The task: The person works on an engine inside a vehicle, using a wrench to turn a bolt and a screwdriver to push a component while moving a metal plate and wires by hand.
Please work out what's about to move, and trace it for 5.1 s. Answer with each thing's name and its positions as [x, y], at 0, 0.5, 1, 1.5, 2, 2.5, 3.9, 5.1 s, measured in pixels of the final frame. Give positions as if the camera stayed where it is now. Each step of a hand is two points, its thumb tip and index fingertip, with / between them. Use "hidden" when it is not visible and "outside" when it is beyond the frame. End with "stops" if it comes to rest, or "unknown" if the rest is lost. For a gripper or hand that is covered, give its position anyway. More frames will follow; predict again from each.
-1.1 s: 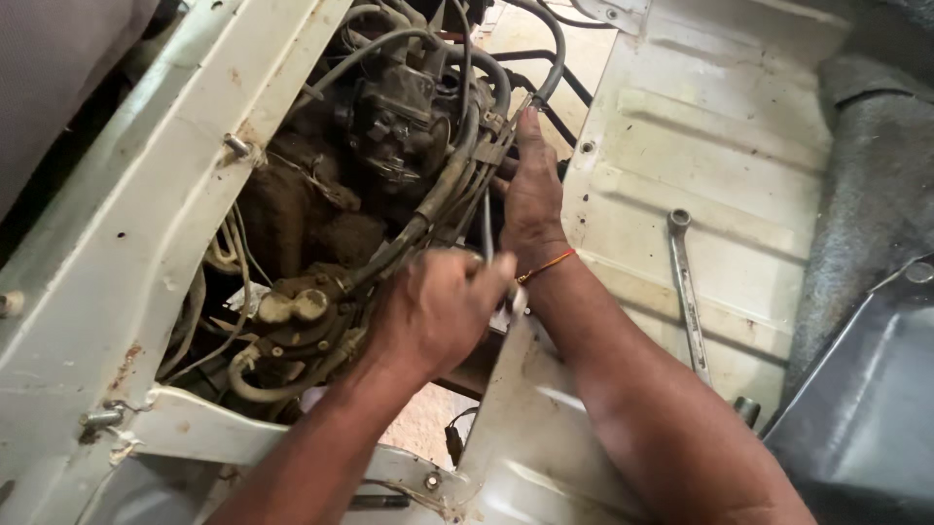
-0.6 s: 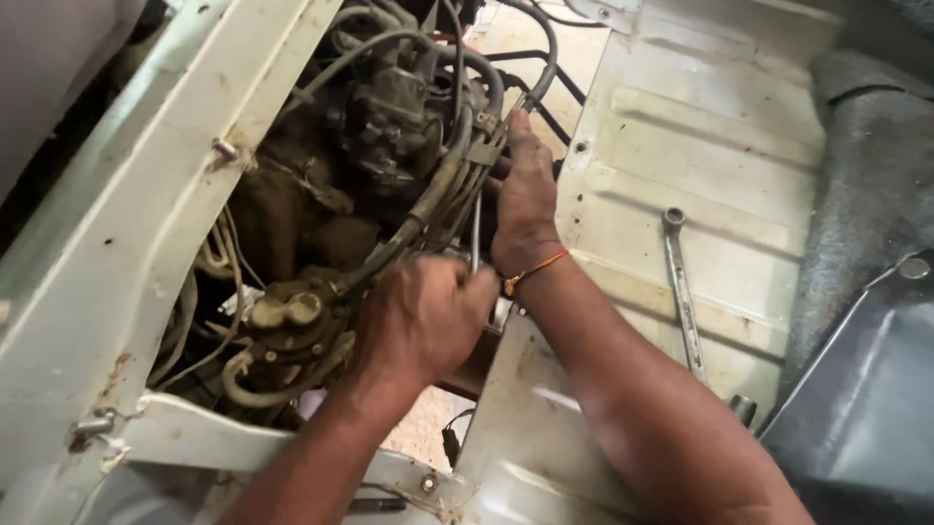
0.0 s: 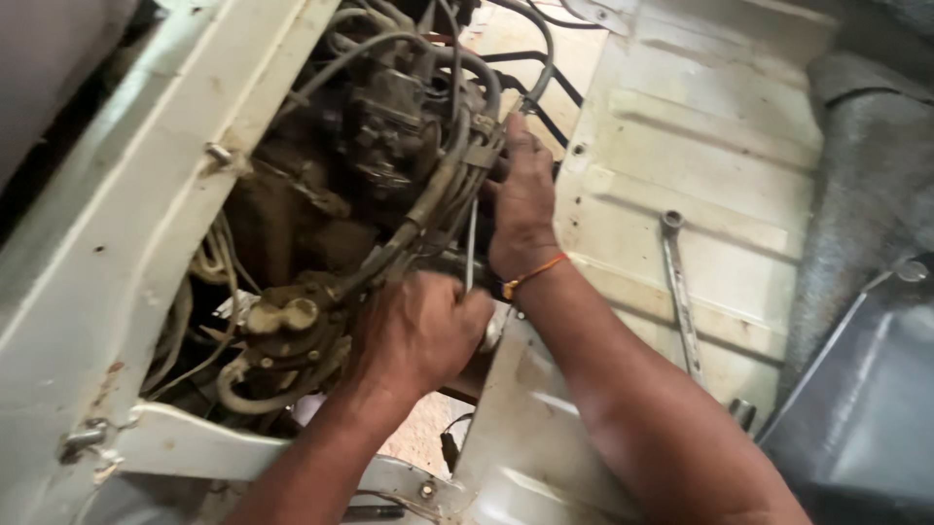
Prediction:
long steel double-ended ring wrench: [470, 260] [449, 272] [481, 301] [479, 289] [751, 427] outside [634, 464] [634, 464]
left hand: [479, 289]/[455, 322] [452, 318]/[434, 330] [496, 379]/[468, 376] [508, 392]/[468, 386] [503, 411]/[468, 399] [475, 338]/[431, 325] [454, 240]/[468, 257] [457, 186]/[471, 168]
right hand: [518, 118]/[496, 126] [514, 121]/[506, 128] [524, 116]/[473, 121] [468, 214]/[472, 190] [772, 411]/[761, 344] outside/[739, 517] [494, 352]/[468, 334] [499, 236]/[469, 226]

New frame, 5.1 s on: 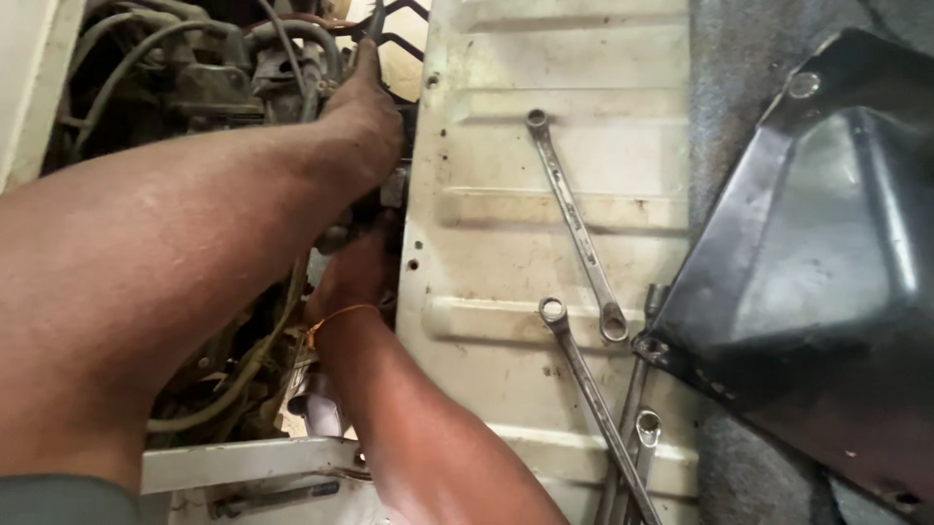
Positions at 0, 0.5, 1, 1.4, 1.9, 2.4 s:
right hand: [394, 212]/[377, 209] [390, 208]/[379, 213] [395, 208]/[375, 202] [381, 208]/[350, 188] [373, 206]/[341, 185] [357, 200]/[321, 180]

